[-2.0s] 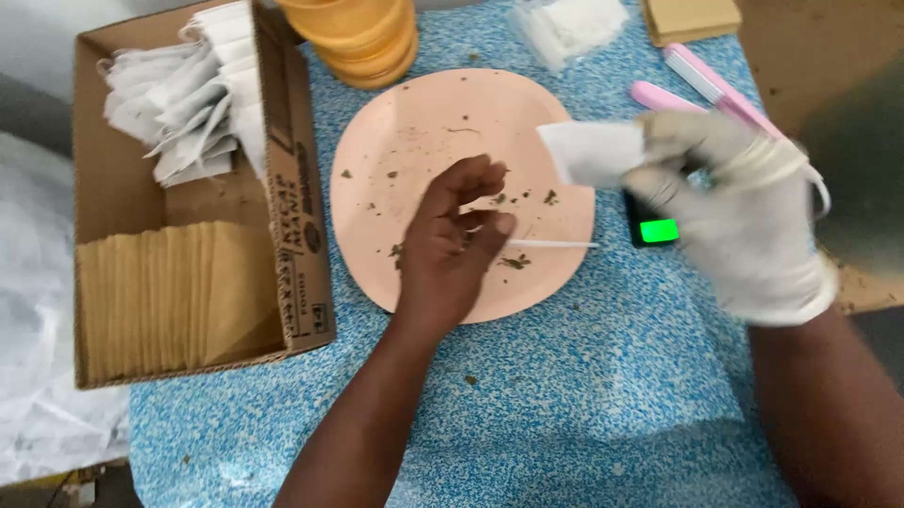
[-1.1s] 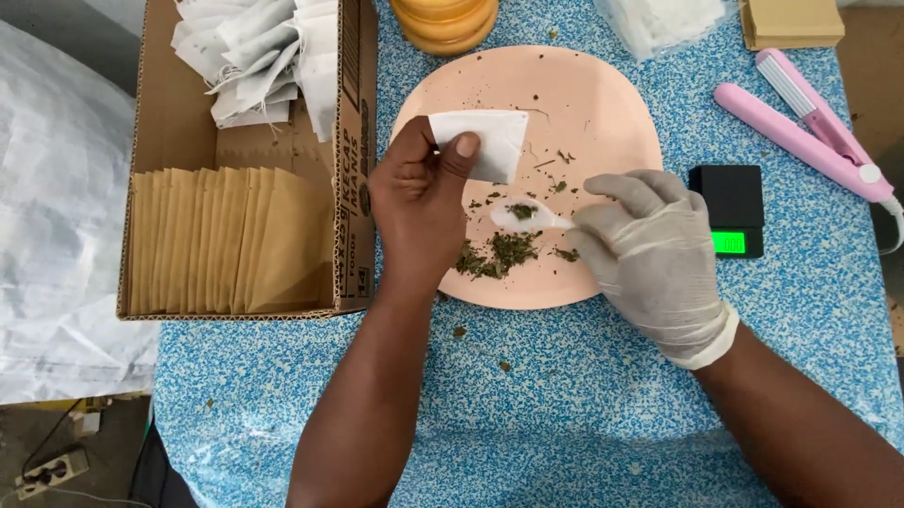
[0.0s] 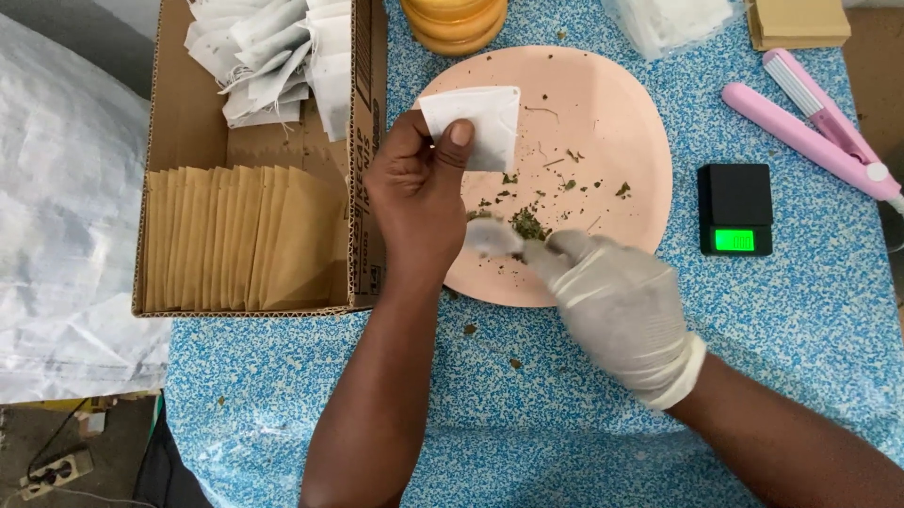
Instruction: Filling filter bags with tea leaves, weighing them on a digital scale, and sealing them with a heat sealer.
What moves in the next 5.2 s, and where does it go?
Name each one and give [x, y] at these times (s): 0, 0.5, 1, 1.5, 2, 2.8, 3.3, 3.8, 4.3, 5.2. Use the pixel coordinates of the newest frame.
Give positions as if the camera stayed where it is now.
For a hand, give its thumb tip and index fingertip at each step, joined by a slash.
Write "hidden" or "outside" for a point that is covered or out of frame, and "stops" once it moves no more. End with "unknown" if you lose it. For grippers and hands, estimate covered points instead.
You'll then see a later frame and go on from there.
white filter bag: [475, 126] [541, 166] [569, 193] [568, 199] [570, 200] [589, 183] stops
white plastic spoon: [520, 246] [687, 147] [672, 189] [698, 174] [672, 200] [670, 191] [652, 208] [664, 201] [656, 211] [655, 205]
left hand: [463, 128]/[462, 126] [521, 162]/[500, 189] [546, 191]/[536, 196] [546, 193]/[542, 201] [548, 195]/[550, 194] [555, 202]/[547, 146] [557, 203]/[553, 156] [557, 202]/[558, 165] [556, 200]/[559, 170] [554, 196]/[551, 168]
right hand: [554, 251]/[528, 239] [711, 169]/[706, 140] [685, 194]/[681, 182] [728, 197]/[715, 161] [690, 209]/[679, 196] [687, 200]/[687, 183] [676, 219]/[659, 202] [681, 215]/[671, 191] [673, 227]/[654, 201] [670, 219]/[656, 194]

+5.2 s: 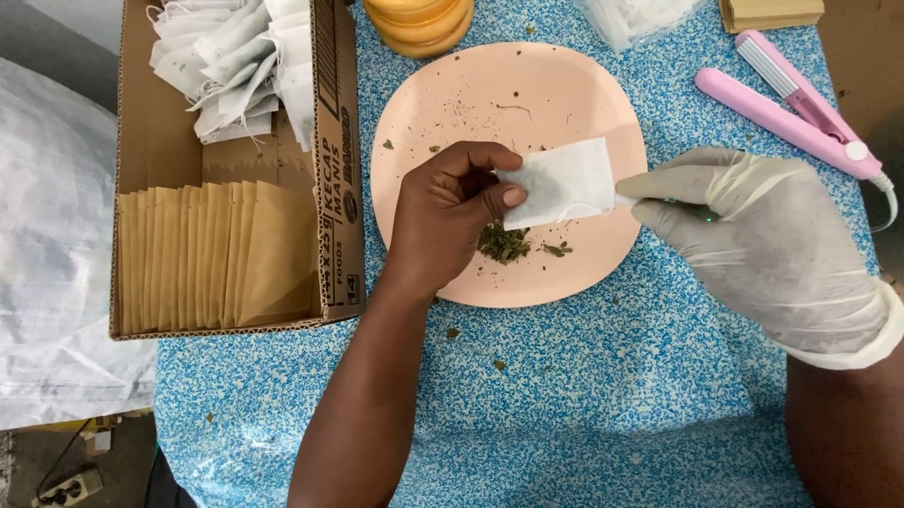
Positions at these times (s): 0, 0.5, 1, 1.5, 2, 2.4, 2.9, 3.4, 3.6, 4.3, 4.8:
white filter bag: [555, 183] [553, 176] [534, 175] [513, 197] [499, 165] [489, 156] [547, 187] [561, 203] [562, 210] [546, 197] [539, 189]
white plastic spoon: [620, 198] [631, 185] [637, 183] [616, 195] [631, 167] [553, 218] [584, 217] stops
left hand: [520, 194]/[514, 166] [514, 191]/[507, 165] [504, 179]/[495, 135] [509, 193]/[511, 151] [486, 163]/[482, 157] [471, 154]/[467, 140] [536, 186]/[537, 167] [557, 206]/[549, 187] [570, 217]/[561, 186] [547, 192]/[544, 176] [534, 188]/[526, 176]
right hand: [636, 211]/[622, 186] [652, 192]/[635, 175] [652, 187]/[638, 174] [631, 209]/[621, 182] [651, 180]/[631, 157] [587, 225]/[566, 200] [586, 197]/[587, 176] [597, 205]/[589, 175] [597, 203]/[588, 183] [684, 143]/[664, 164] [765, 172]/[756, 143]

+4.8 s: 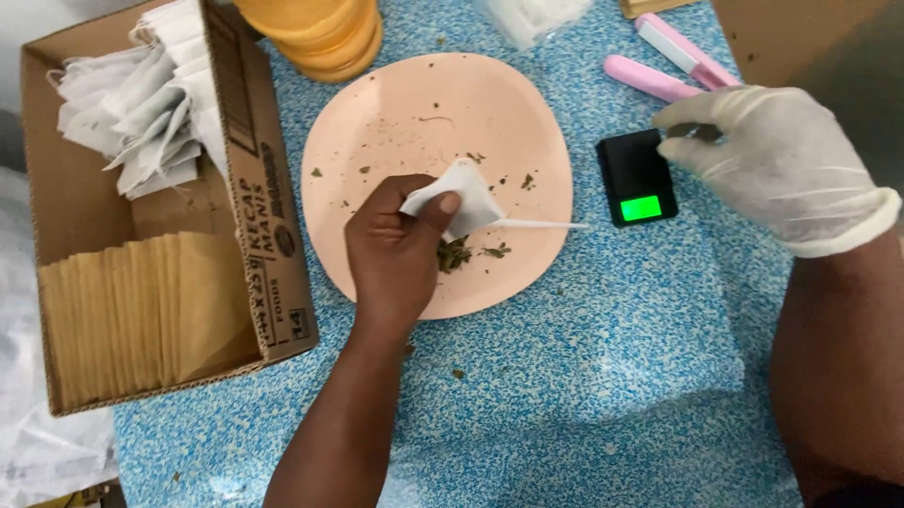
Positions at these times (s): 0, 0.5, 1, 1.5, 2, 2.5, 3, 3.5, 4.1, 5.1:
white filter bag: [458, 199] [493, 232] [490, 245] [498, 250] [505, 245] [503, 249] [505, 264] [511, 253] [495, 256] [480, 244]
left hand: [452, 199]/[443, 188] [495, 233]/[476, 194] [500, 239]/[483, 196] [496, 255]/[507, 207] [513, 249]/[501, 192] [508, 254]/[492, 174] [513, 270]/[511, 182] [512, 269]/[508, 181] [509, 247]/[508, 201] [489, 220]/[492, 206]
right hand: [671, 150]/[660, 123] [534, 228]/[517, 189] [523, 242]/[508, 233] [552, 242]/[501, 252] [540, 236]/[516, 242] [536, 242]/[509, 234] [522, 273]/[501, 256] [546, 233]/[543, 231] [529, 217]/[529, 196] [516, 212]/[520, 179]

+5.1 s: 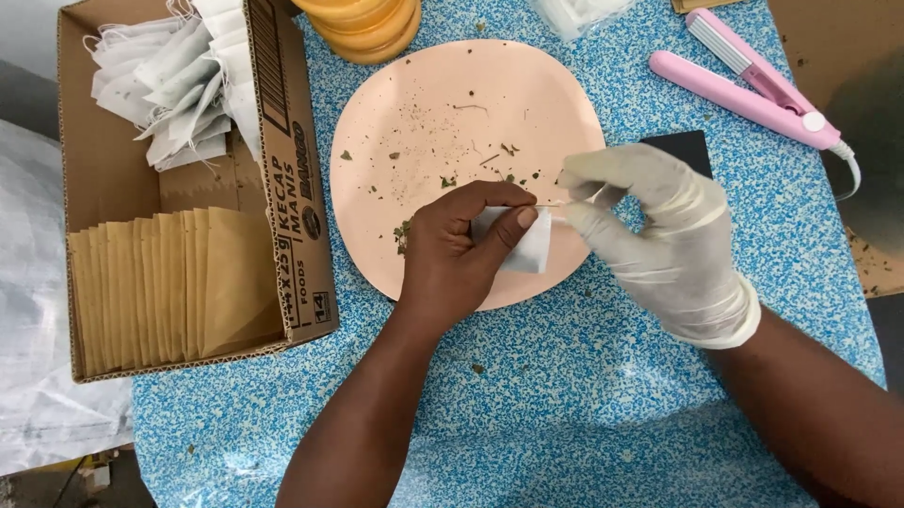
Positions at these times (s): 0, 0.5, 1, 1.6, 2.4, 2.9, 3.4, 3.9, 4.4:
white filter bag: [516, 237] [523, 236] [519, 235] [512, 228] [511, 220] [503, 214] stops
left hand: [527, 213]/[530, 198] [533, 221]/[532, 191] [528, 217]/[525, 203] [521, 214]/[518, 195] [530, 222]/[513, 176] [522, 216]/[506, 173] stops
right hand: [558, 206]/[566, 172] [631, 152]/[624, 150] [610, 148]/[594, 143] [559, 207]/[550, 185] [622, 155]/[627, 101] [690, 154]/[667, 122] [695, 156]/[666, 122] [687, 156]/[665, 121] [722, 186]/[693, 100]

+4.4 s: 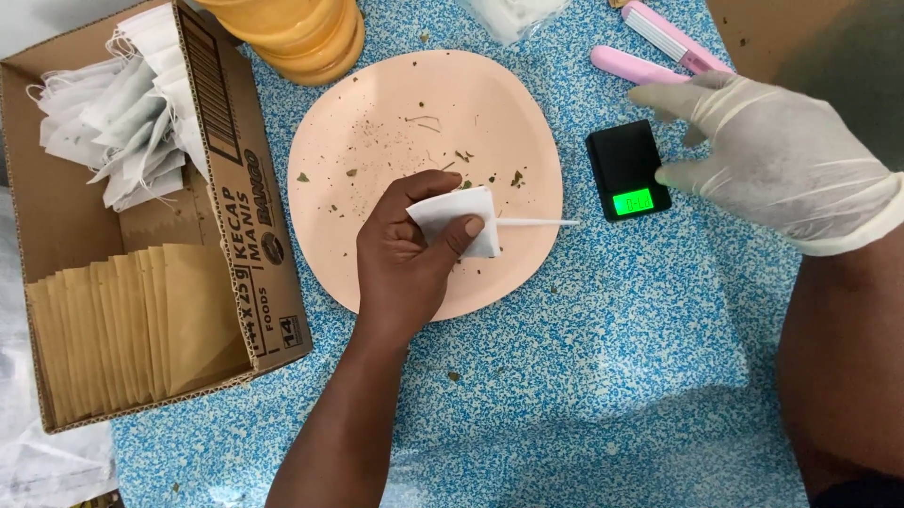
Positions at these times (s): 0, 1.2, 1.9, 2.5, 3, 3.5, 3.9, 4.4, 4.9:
white filter bag: [459, 222] [459, 223] [454, 219] [488, 191] [616, 139] [620, 144] stops
right hand: [669, 172]/[632, 91] [641, 202]/[619, 113] [500, 250]/[491, 235] [535, 213]/[526, 207] [658, 162]/[650, 160] [663, 150]/[666, 146] [677, 129]/[687, 114] stops

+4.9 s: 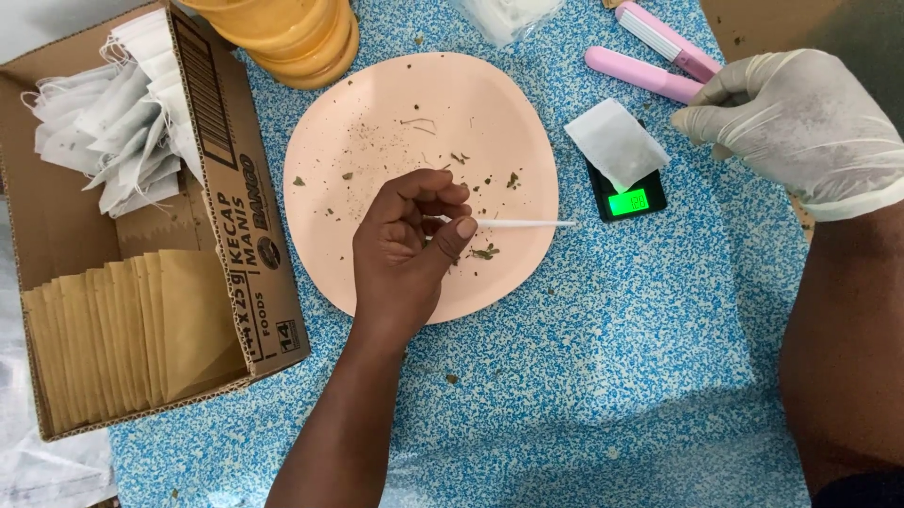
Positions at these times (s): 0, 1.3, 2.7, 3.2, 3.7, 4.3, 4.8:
white filter bag: [617, 144] [617, 144] [594, 101] [469, 199] [447, 189] stops
left hand: [469, 225]/[446, 180] [468, 226]/[445, 180] [474, 227]/[452, 181] [486, 233]/[472, 193] [463, 222]/[439, 181] [462, 222]/[438, 182] [463, 221]/[439, 189]
right hand: [673, 127]/[681, 118] [669, 142]/[676, 125] [645, 129]/[651, 119] [527, 226]/[529, 213] [636, 146]/[602, 110] [637, 153]/[605, 104] [640, 151]/[608, 105]

